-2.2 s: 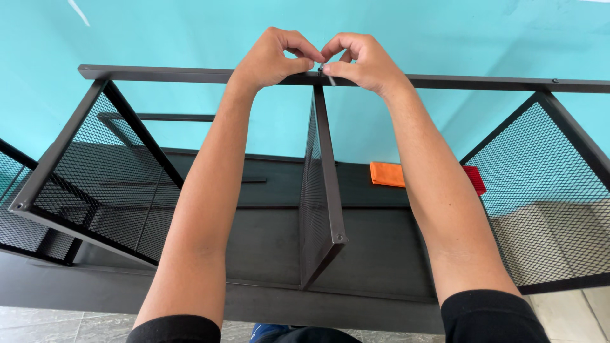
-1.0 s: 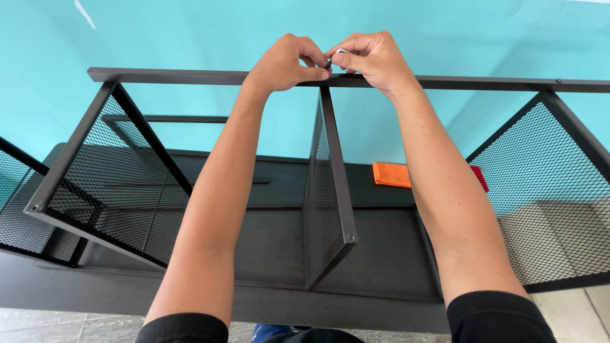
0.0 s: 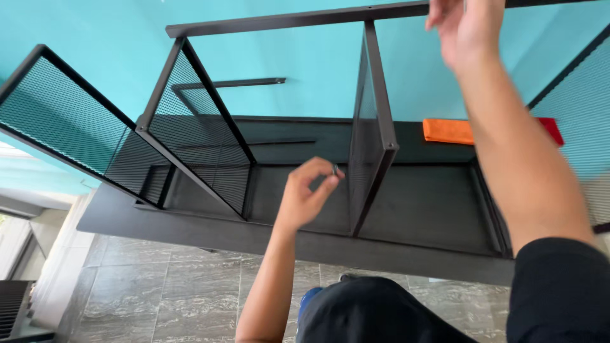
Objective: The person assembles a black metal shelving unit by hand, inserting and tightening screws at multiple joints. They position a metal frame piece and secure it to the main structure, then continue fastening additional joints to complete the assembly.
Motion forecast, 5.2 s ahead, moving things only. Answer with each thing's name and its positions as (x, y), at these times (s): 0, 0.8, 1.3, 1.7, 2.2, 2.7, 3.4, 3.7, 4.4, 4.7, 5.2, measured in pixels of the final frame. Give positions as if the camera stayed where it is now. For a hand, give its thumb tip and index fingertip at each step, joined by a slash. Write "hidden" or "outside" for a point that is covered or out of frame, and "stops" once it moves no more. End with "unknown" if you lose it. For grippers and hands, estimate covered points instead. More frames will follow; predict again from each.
silver hex key: hidden hidden (525, 315) hidden hidden hidden hidden (505, 279) (443, 237) (432, 181) (437, 141)
black screw: (336, 171) (400, 328) (518, 317) (565, 250) (555, 150) hidden hidden hidden hidden hidden hidden
left hand: (338, 179)/(335, 178) (397, 333)/(397, 334) (503, 312)/(502, 300) (497, 277)/(482, 234) (499, 280)/(486, 234) (501, 278)/(489, 232) (515, 277)/(503, 264) (492, 287)/(482, 295) (422, 286)/(418, 283) (413, 243)/(411, 236) (384, 170)/(387, 162)
right hand: (466, 13)/(447, 20) (414, 333)/(407, 324) (526, 318)/(520, 313) (577, 254)/(574, 251) (564, 154)/(562, 155) (562, 230)/(560, 224) (543, 278)/(540, 276) (505, 276)/(502, 274) (442, 239)/(443, 234) (434, 184)/(436, 181) (442, 143)/(443, 138)

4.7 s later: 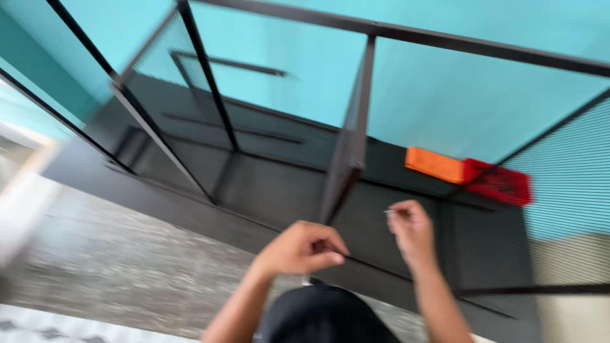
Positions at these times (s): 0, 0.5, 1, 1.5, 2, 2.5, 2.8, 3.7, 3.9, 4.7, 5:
silver hex key: (391, 212) (402, 174) (477, 257) outside outside (575, 41) (570, 46) (573, 57) (574, 54) (570, 56) (570, 59)
left hand: (342, 263)/(343, 256) (321, 183)/(329, 177) (424, 305)/(434, 300) (536, 266)/(542, 259) outside (576, 25)/(577, 20) (549, 45)/(549, 43) (565, 54)/(555, 52) (564, 54)/(557, 52) (569, 48)/(564, 49) (562, 54)/(556, 54)
right hand: (392, 215)/(395, 212) (405, 177)/(408, 172) (479, 262)/(485, 258) outside outside (578, 41)/(580, 41) (576, 44)/(581, 44) (579, 55)/(581, 51) (579, 54)/(581, 50) (574, 57)/(582, 54) (576, 58)/(585, 56)

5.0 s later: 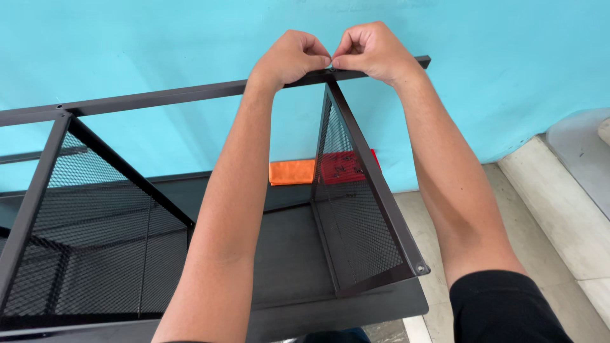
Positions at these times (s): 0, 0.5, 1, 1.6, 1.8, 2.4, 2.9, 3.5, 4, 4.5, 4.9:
silver hex key: (331, 65) (333, 61) (335, 63) (333, 66) (333, 64) (331, 64) (333, 65) (342, 60) (339, 55) (327, 57) (326, 51)
left hand: (326, 60)/(323, 60) (328, 58)/(325, 58) (330, 64)/(327, 67) (320, 64)/(327, 60) (323, 63)/(327, 60) (323, 63)/(325, 61) (327, 61)/(327, 60) (325, 60)/(326, 58) (323, 52)/(325, 37) (296, 58)/(303, 46) (308, 53)/(320, 37)
right hand: (334, 63)/(340, 59) (337, 59)/(343, 57) (336, 56)/(341, 53) (337, 62)/(341, 58) (336, 60)/(344, 57) (335, 60)/(344, 60) (336, 62)/(345, 62) (357, 65)/(335, 58) (350, 52)/(344, 46) (323, 47)/(327, 37) (327, 45)/(332, 49)

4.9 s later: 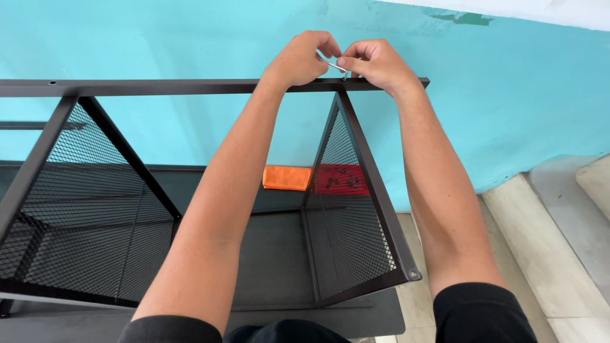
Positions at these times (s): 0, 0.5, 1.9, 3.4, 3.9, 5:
silver hex key: (336, 67) (331, 73) (349, 75) (330, 79) (340, 85) (337, 68)
black screw: (344, 79) (340, 78) (341, 83) (339, 86) hidden (331, 80)
left hand: (319, 66)/(331, 54) (322, 64)/(330, 68) (324, 66)/(335, 58) (329, 62)/(325, 71) (332, 77)/(336, 72) (319, 64)/(322, 58)
right hand: (338, 61)/(342, 66) (338, 64)/(341, 66) (356, 78)/(354, 74) (343, 81)/(345, 73) (342, 76)/(345, 71) (345, 67)/(353, 60)

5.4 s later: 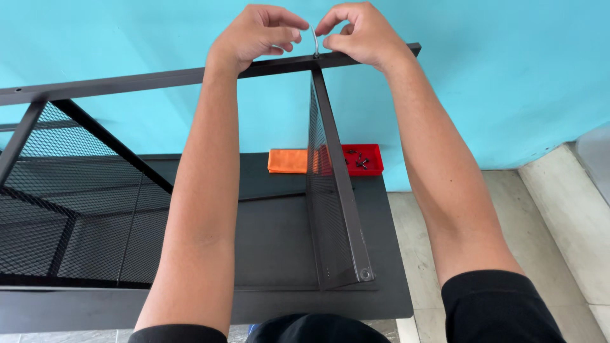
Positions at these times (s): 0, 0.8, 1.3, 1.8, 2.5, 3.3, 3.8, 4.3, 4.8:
silver hex key: (315, 40) (302, 42) (311, 56) (334, 45) (319, 35) (307, 27) (298, 39) (336, 44) (322, 32)
left hand: (296, 36)/(303, 25) (301, 27)/(294, 37) (301, 41)/(305, 35) (299, 28)/(302, 23) (296, 29)/(299, 24) (293, 22)/(299, 12) (296, 20)/(289, 32) (301, 48)/(311, 36) (303, 41)/(308, 33)
right hand: (327, 43)/(320, 35) (322, 40)/(316, 37) (310, 47)/(319, 43) (326, 37)/(323, 36) (326, 28)/(321, 29) (316, 34)/(312, 29) (318, 41)/(317, 38) (325, 37)/(321, 40) (331, 33)/(321, 33)

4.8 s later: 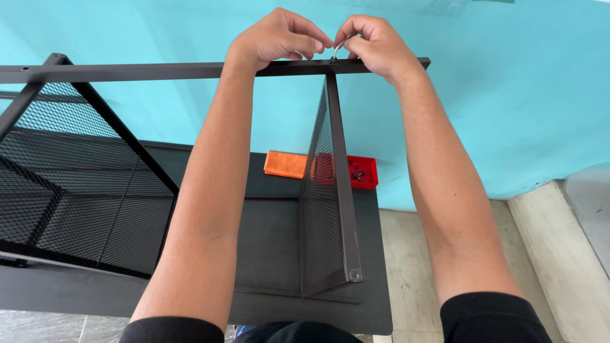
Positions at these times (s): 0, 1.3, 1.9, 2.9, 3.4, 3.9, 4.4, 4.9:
silver hex key: (340, 44) (326, 50) (350, 66) (341, 49) (335, 44) (326, 53) (333, 68) (347, 69)
left hand: (321, 51)/(326, 44) (323, 36)/(317, 46) (323, 49)/(327, 49) (320, 42)/(325, 37) (323, 31)/(329, 30) (326, 33)/(319, 48) (332, 45)/(329, 50) (334, 44)/(341, 47)
right hand: (348, 46)/(339, 45) (342, 45)/(339, 48) (345, 55)/(339, 54) (346, 44)/(348, 39) (351, 58)/(338, 47) (342, 49)/(338, 51) (335, 60)/(337, 56) (341, 60)/(340, 55)

